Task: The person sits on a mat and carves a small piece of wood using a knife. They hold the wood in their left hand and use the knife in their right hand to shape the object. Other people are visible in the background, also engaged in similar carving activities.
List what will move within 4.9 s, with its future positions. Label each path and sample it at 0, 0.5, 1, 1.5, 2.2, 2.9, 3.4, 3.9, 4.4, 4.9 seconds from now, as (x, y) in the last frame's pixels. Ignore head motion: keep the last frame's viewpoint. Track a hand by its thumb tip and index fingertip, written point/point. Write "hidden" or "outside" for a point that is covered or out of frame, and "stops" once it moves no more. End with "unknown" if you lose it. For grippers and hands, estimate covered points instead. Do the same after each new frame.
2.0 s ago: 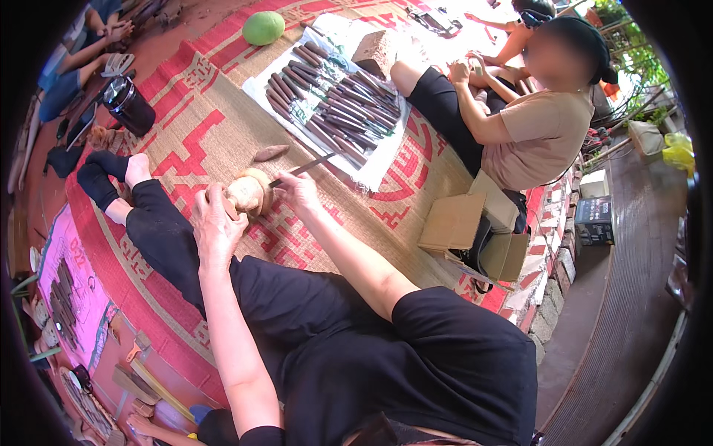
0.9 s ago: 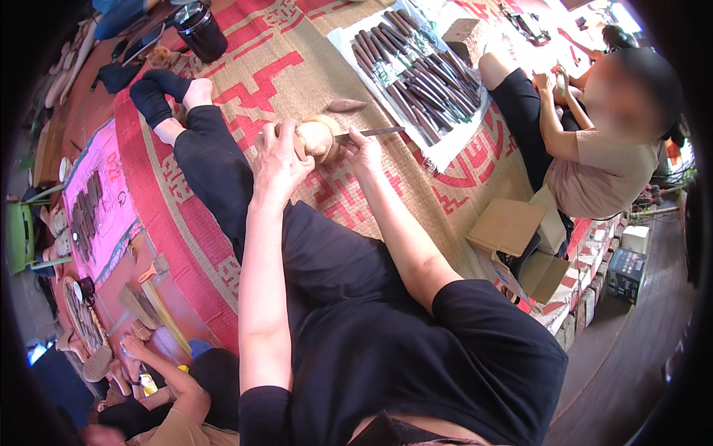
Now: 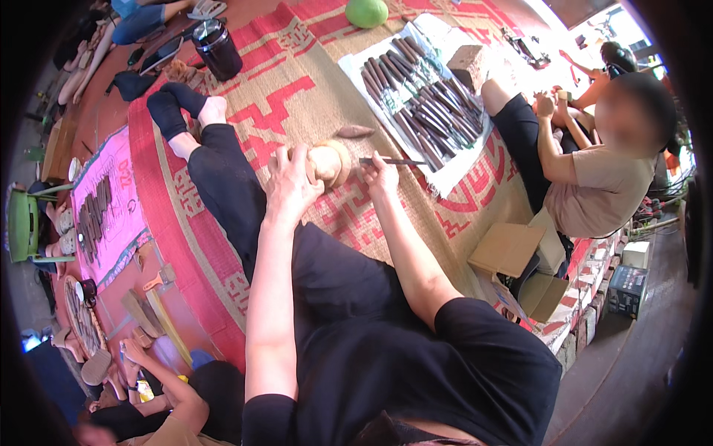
flat metal carving knife: (393, 162) (386, 157) (380, 157) (380, 158) (393, 164) (382, 162) (381, 161) (381, 160) (384, 157) (384, 127)
right hand: (375, 153)/(375, 156) (368, 151)/(370, 153) (361, 152)/(362, 152) (363, 152)/(365, 154) (374, 156)/(376, 159) (365, 157)/(366, 159) (355, 163)/(359, 160) (358, 159)/(363, 159) (360, 157)/(365, 158) (360, 138)/(357, 135)

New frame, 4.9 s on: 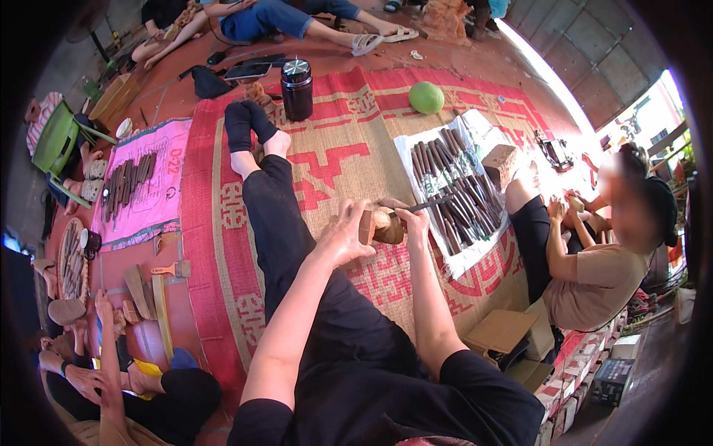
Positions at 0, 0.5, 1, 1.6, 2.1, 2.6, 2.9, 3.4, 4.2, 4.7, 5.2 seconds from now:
flat metal carving knife: (421, 206) (433, 206) (443, 222) (428, 219) (426, 218) (424, 213) (438, 219) (437, 216) (424, 204) (424, 210) (428, 211)
left hand: (371, 255)/(364, 202) (362, 239)/(356, 204) stops
right hand: (399, 210)/(397, 207) (412, 209)/(416, 210) (420, 220)/(423, 223) (400, 221)/(404, 220) (404, 216)/(406, 215) (403, 215)/(405, 214) (418, 215)/(419, 215) (418, 213)/(420, 214) (405, 210)/(406, 208) stops

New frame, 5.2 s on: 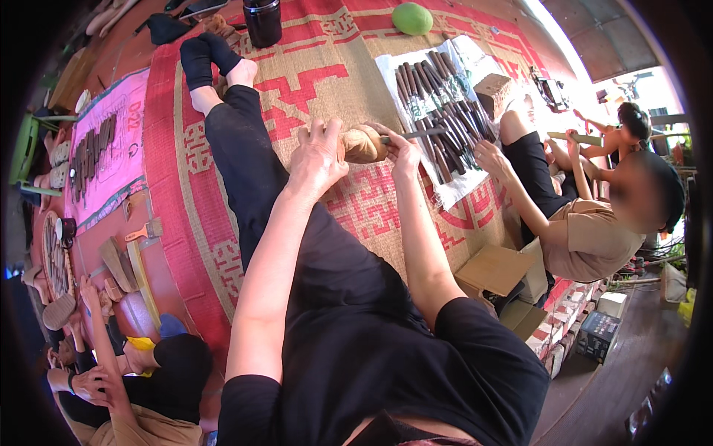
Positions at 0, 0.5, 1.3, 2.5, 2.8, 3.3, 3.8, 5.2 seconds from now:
flat metal carving knife: (413, 135) (415, 133) (403, 125) (415, 129) (414, 124) (417, 122) (420, 120) (395, 113)
right hand: (392, 135)/(390, 133) (394, 132)/(392, 129) (378, 133)/(380, 132) (394, 127)/(400, 128) (386, 125)/(387, 125) (391, 124)/(395, 126) (397, 124)/(400, 125) (377, 123)/(379, 121)

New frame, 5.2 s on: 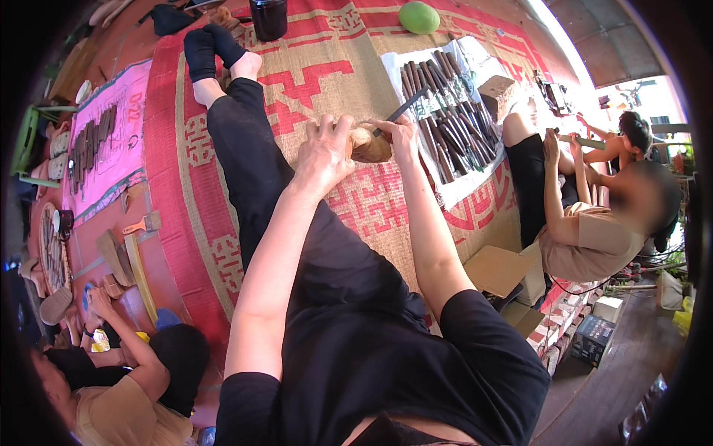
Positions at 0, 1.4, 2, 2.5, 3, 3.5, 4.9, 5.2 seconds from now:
flat metal carving knife: (400, 111) (414, 117) (415, 117) (413, 119) (421, 131) (421, 135) (429, 140) (414, 132)
right hand: (382, 121)/(383, 119) (386, 124)/(389, 124) (389, 122)/(391, 121) (388, 122)/(390, 123) (399, 126)/(404, 128) (399, 128)/(403, 131) (407, 133)/(408, 135) (392, 133)/(393, 129)

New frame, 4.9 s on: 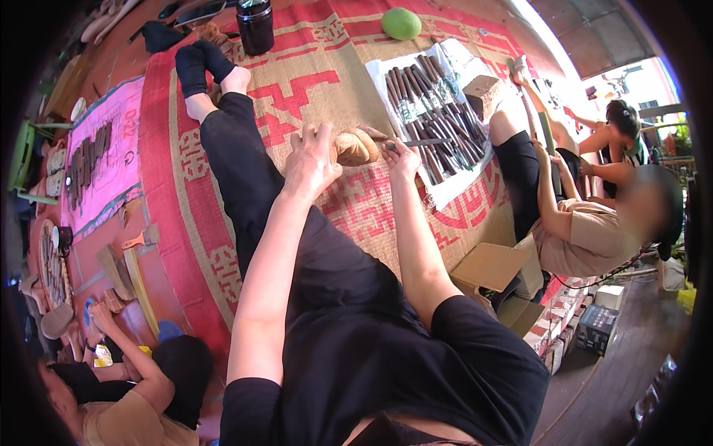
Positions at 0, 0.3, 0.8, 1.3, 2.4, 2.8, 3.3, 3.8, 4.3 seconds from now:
flat metal carving knife: (417, 143) (402, 136) (400, 134) (396, 129) (405, 133) (399, 127) (395, 122) (393, 119) (403, 121)
right hand: (394, 138)/(396, 139) (379, 138)/(380, 134) (377, 136)/(376, 130) (378, 134)/(380, 135) (384, 130)/(387, 131) (376, 129)/(382, 134) (371, 125)/(373, 124) (373, 124)/(376, 124) (379, 122)/(383, 122)

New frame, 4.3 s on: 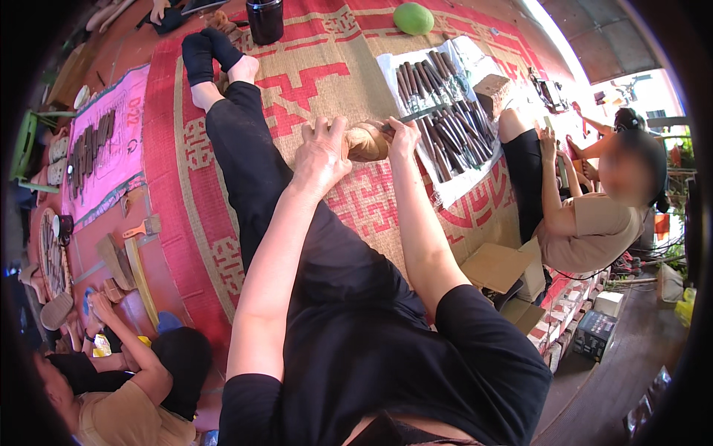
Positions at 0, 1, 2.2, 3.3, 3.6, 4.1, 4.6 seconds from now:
light wooden carving: (365, 142) (352, 157) (356, 157) stops
flat metal carving knife: (412, 117) (433, 153) (414, 141) (410, 135) stops
left hand: (340, 159)/(341, 123) (348, 151)/(319, 121) (347, 156)/(325, 124) (346, 155)/(328, 125) stops
right hand: (389, 117)/(392, 117) (402, 147)/(408, 149) (388, 145)/(390, 143) (385, 144)/(385, 140) (385, 143)/(385, 136) stops

